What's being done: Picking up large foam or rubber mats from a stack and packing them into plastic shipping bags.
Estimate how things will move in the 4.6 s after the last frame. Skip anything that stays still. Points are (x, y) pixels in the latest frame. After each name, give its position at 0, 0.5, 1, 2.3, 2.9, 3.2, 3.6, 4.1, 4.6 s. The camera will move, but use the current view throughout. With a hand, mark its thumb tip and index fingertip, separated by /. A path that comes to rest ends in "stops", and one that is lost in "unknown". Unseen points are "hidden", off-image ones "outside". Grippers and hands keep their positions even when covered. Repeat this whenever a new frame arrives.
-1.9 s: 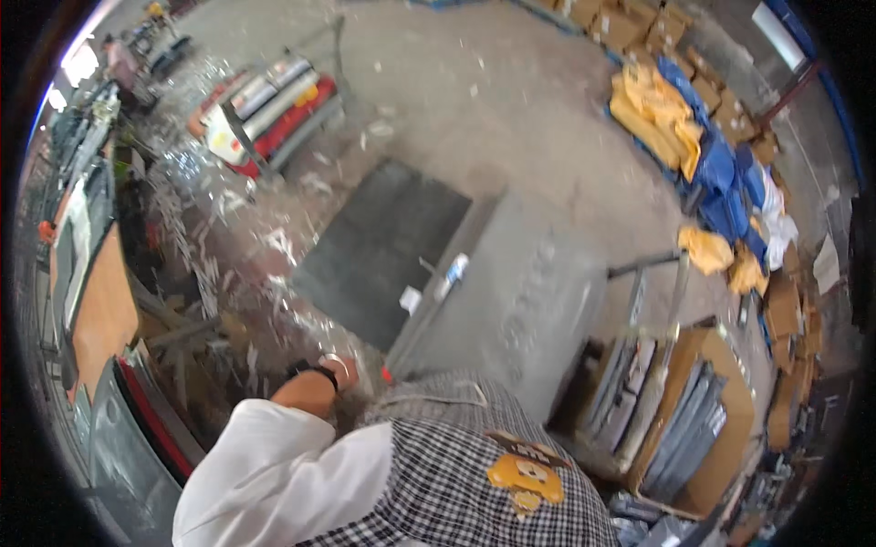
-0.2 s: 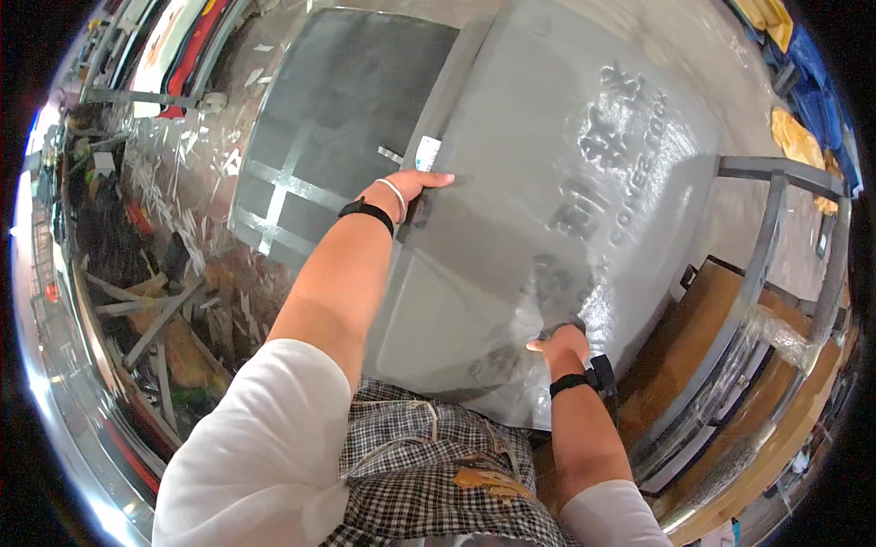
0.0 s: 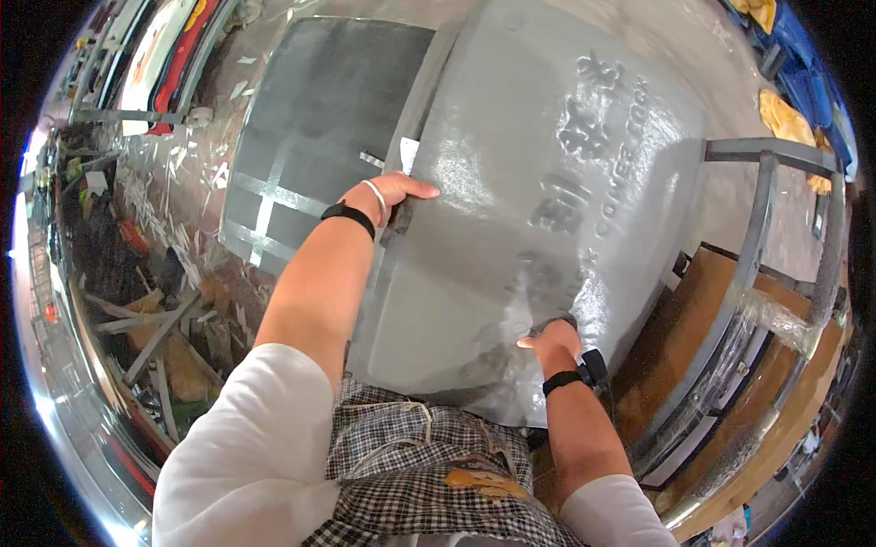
bundle of mats with embossed gray top: (527, 212) (519, 226) (523, 258) (427, 465) hidden hidden hidden outside outside
left hand: (437, 192)/(437, 194) (439, 196)/(439, 195) (383, 246)/(387, 228) (340, 305)/(354, 273) (155, 515)/(137, 477) unknown
right hand: (519, 343)/(549, 334) (519, 344)/(553, 333) (545, 353)/(571, 343) (628, 407)/(628, 374) unknown

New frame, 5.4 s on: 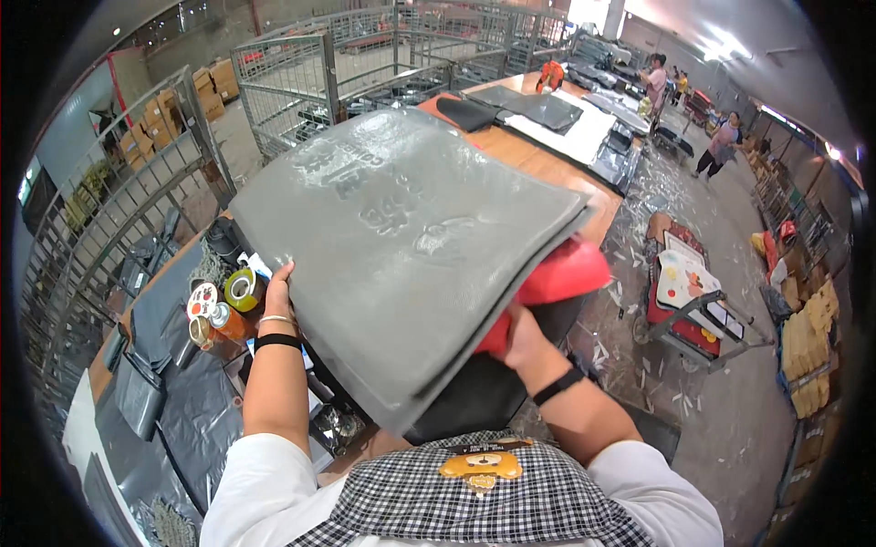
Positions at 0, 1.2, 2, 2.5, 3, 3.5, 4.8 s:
bundle of mats with embossed gray top: (400, 246) (413, 275) (433, 261) stops
left hand: (294, 261)/(311, 260) (318, 289)/(327, 286) (474, 379)/(474, 333) (493, 361)/(468, 321) (515, 447)/(514, 446) (577, 510)/(573, 503) (585, 521)/(582, 510)
right hand: (496, 295)/(473, 291) (557, 335)/(556, 321) (602, 496)/(601, 489) outside outside outside outside

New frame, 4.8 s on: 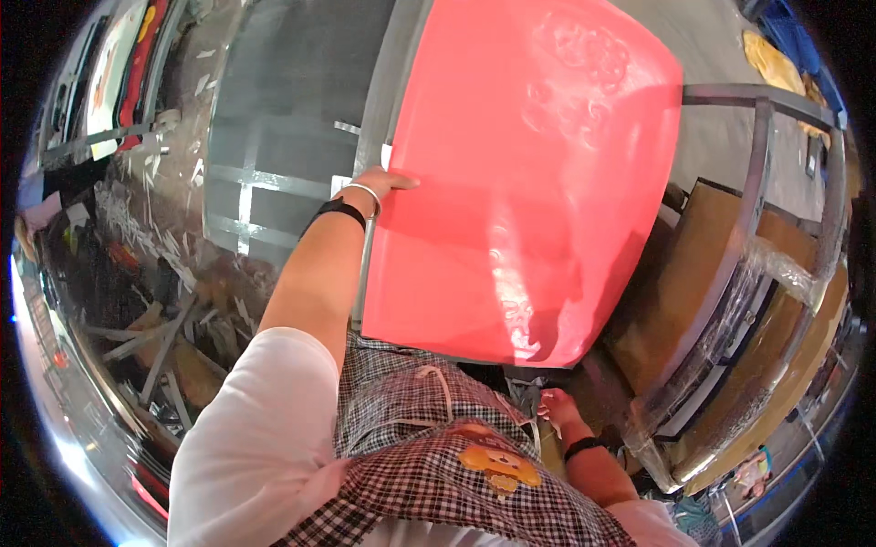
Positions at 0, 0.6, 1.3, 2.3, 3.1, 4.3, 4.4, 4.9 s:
bundle of mats with embossed red top: (520, 178) (511, 178) (453, 189) (446, 316) hidden outside outside outside
left hand: (413, 181)/(396, 179) (418, 219)/(409, 209) (342, 279)/(344, 268) (281, 258)/(294, 246) (178, 498)/(182, 478) outside outside outside
right hand: (542, 397)/(540, 396) (535, 385)/(535, 378) (572, 261)/(588, 255) (637, 334)/(630, 304) unknown

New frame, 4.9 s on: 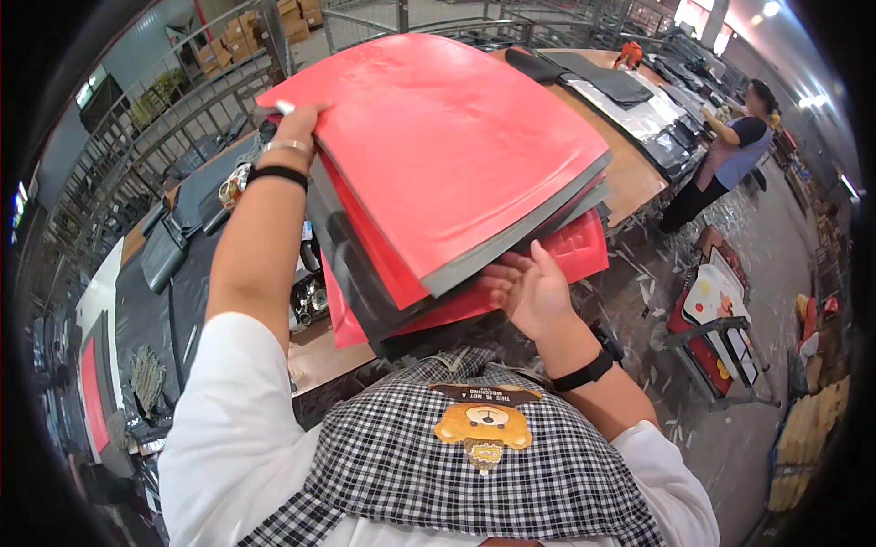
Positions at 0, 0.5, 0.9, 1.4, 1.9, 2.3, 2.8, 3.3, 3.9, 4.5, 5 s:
bundle of mats with embossed red top: (438, 148) (431, 152) (421, 159) (420, 162) (428, 165) stops
left hand: (329, 100)/(330, 102) (336, 158)/(340, 158) (327, 155)/(335, 156) (336, 154)/(339, 159) outside (419, 242)/(454, 198) (436, 252)/(447, 206) (423, 281)/(440, 204) (434, 243)/(467, 172) (435, 282)/(462, 188) (441, 273)/(470, 183)
right hand: (539, 240)/(508, 247) (567, 164)/(561, 166) (547, 215)/(551, 203) (555, 225)/(550, 217) (604, 344)/(598, 340) (590, 437)/(581, 433) (497, 504)/(495, 500) outside outside stops

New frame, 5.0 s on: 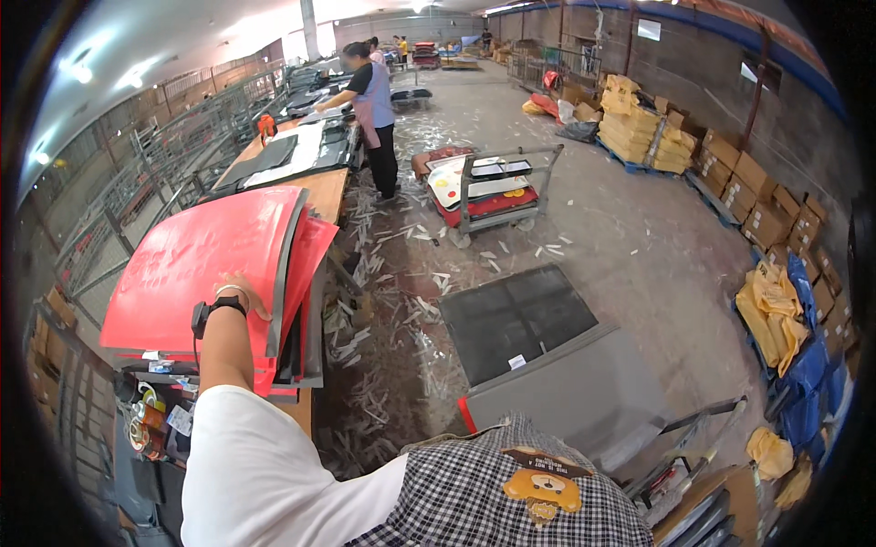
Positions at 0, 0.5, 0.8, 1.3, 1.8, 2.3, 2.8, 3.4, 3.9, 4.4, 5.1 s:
bundle of plain gray mats: (568, 399) (568, 399) (568, 399) (568, 399) (568, 399) (568, 399) (568, 399) (576, 396) (580, 402) (575, 420) (584, 418)
left hand: (267, 323)/(234, 272) (254, 325)/(229, 277) (320, 273)/(313, 249) (484, 373)/(481, 367) (493, 392)/(485, 393) (506, 371)/(501, 364) (500, 371)/(496, 376) (517, 366)/(512, 378) (520, 385)/(510, 377) (519, 382)/(512, 385) (518, 384)/(511, 385)
right hand: (582, 475)/(580, 479) (571, 507)/(571, 510) outside (566, 507)/(562, 511) (562, 484)/(560, 484) (531, 456)/(539, 464) (530, 453)/(538, 461) (532, 450)/(540, 459) (532, 445)/(540, 455) (584, 491)/(588, 503) (581, 476)/(584, 478)

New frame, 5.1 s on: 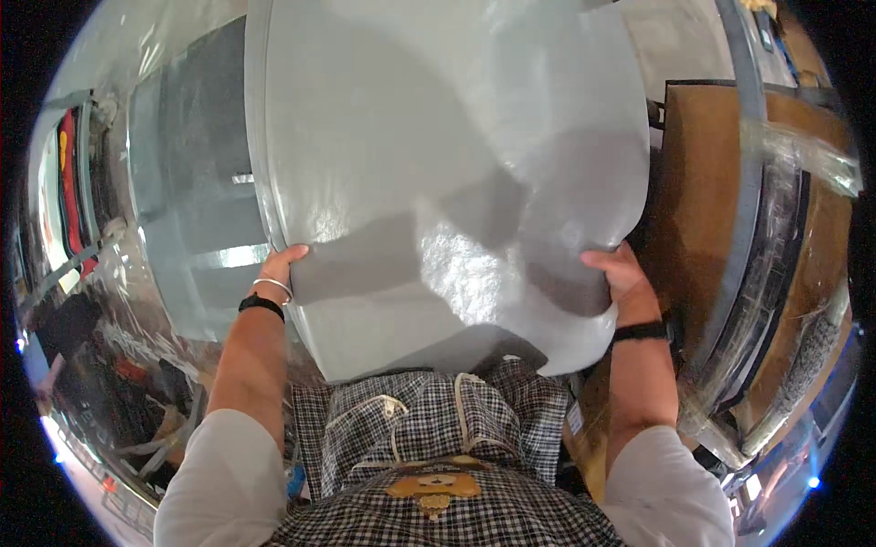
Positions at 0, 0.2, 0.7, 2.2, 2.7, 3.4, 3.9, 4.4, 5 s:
bundle of plain gray mats: (452, 178) (449, 180) (454, 186) (423, 382) outside hidden outside outside outside
left hand: (305, 249)/(306, 245) (296, 250)/(302, 250) (295, 247)/(304, 247) (227, 347)/(243, 316) (215, 486)/(213, 435) unknown
right hand: (585, 257)/(584, 226) (537, 307)/(555, 260) (581, 257)/(589, 225) (732, 378)/(736, 296) unknown

